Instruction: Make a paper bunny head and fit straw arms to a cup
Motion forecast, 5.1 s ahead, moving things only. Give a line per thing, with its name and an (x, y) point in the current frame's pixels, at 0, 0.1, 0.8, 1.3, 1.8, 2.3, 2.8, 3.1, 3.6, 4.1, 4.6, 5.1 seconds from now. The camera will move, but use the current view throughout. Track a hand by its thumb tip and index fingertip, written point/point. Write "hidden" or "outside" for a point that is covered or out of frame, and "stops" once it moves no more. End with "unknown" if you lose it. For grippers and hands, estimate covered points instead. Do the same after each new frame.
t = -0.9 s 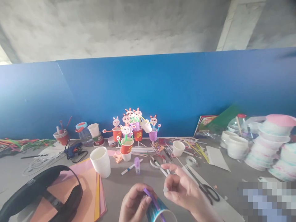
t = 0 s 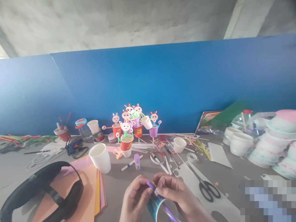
blue paper cup with purple straw arms: (162, 209) (162, 209) (159, 210) (156, 198) (158, 191) (160, 193) (162, 192) (162, 197) (166, 205) (163, 216) outside outside
left hand: (151, 187)/(154, 188) (151, 187)/(154, 188) (152, 189)/(155, 190) (153, 187)/(156, 186) (154, 181)/(156, 180) (154, 182)/(157, 177) (155, 179)/(156, 181) (157, 181)/(157, 184) (156, 184)/(160, 189) (155, 188)/(154, 194) (158, 198)/(153, 201) (159, 202)/(153, 204)
right hand: (158, 189)/(161, 195) (157, 189)/(160, 194) (156, 192)/(159, 190) (153, 191)/(158, 190) (155, 183)/(161, 186) (158, 181)/(161, 185) (157, 177)/(161, 186) (157, 183)/(162, 188) (159, 188)/(163, 192) (160, 196)/(162, 200) (161, 205)/(161, 208) (161, 207)/(160, 213)

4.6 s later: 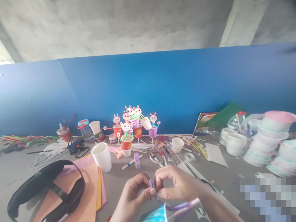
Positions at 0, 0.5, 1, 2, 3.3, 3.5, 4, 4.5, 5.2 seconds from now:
blue paper cup with purple straw arms: (156, 215) (157, 219) (156, 217) (162, 206) (153, 204) (151, 204) (154, 208) (155, 211) (156, 213)
left hand: (156, 189)/(151, 193) (156, 192)/(151, 195) (156, 190)/(150, 193) (151, 182)/(149, 190) (145, 181)/(147, 187) (144, 180)/(144, 189) (146, 185)/(148, 191) (147, 188)/(150, 195) (147, 190)/(151, 197)
right hand: (159, 196)/(159, 199) (158, 198)/(157, 203) (159, 196)/(156, 201) (157, 190)/(158, 193) (153, 178)/(153, 189) (152, 179)/(150, 189) (155, 183)/(153, 191) (156, 184)/(156, 196) (158, 186)/(157, 197)

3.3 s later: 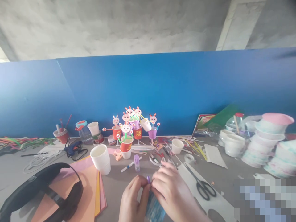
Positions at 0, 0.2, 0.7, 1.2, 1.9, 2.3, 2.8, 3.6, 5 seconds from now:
blue paper cup with purple straw arms: (155, 209) (153, 209) (156, 213) (157, 217) (159, 218) stops
left hand: (146, 184)/(148, 191) (145, 183)/(145, 193) (147, 189)/(150, 195) (148, 192)/(152, 199) (149, 194)/(153, 201) (149, 196)/(153, 201) stops
right hand: (154, 181)/(154, 193) (153, 182)/(151, 193) (156, 186)/(155, 195) (157, 188)/(158, 200) (160, 190)/(159, 201) (160, 191)/(159, 202) (159, 195)/(158, 202) (159, 194)/(160, 204) (160, 197)/(158, 202)

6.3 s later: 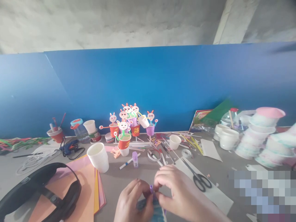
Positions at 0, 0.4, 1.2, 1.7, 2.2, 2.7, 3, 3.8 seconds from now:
left hand: (145, 192)/(149, 197) (145, 193)/(149, 198) (149, 190)/(152, 198) (149, 191)/(152, 198) (149, 190)/(153, 199) (150, 192)/(154, 197) (150, 191)/(154, 196) (146, 190)/(149, 191)
right hand: (161, 194)/(158, 197) (160, 193)/(160, 200) (162, 191)/(162, 197) (162, 190)/(160, 195) (160, 194)/(159, 197) (159, 195)/(158, 198) (158, 193)/(157, 198) (157, 184)/(159, 188)

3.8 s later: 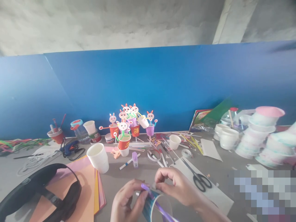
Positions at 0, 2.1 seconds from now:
blue paper cup with purple straw arms: (156, 207) (154, 181)
left hand: (145, 190)/(148, 191) (147, 179)/(145, 169)
right hand: (157, 184)/(158, 188) (165, 190)/(155, 171)

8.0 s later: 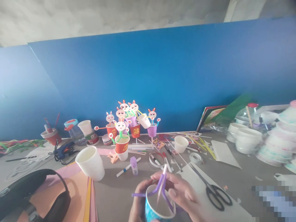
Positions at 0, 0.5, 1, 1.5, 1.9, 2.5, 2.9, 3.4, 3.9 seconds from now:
blue paper cup with purple straw arms: (159, 205) (149, 196) (158, 199) (165, 209) (167, 221) (170, 219) (171, 207) (167, 200) (166, 196)
right hand: (167, 187)/(157, 178) (153, 207)/(146, 180) (167, 210)/(156, 180) outside/(159, 185) outside/(161, 202) outside/(161, 199) outside/(167, 199) outside/(163, 190) (179, 216)/(163, 186)

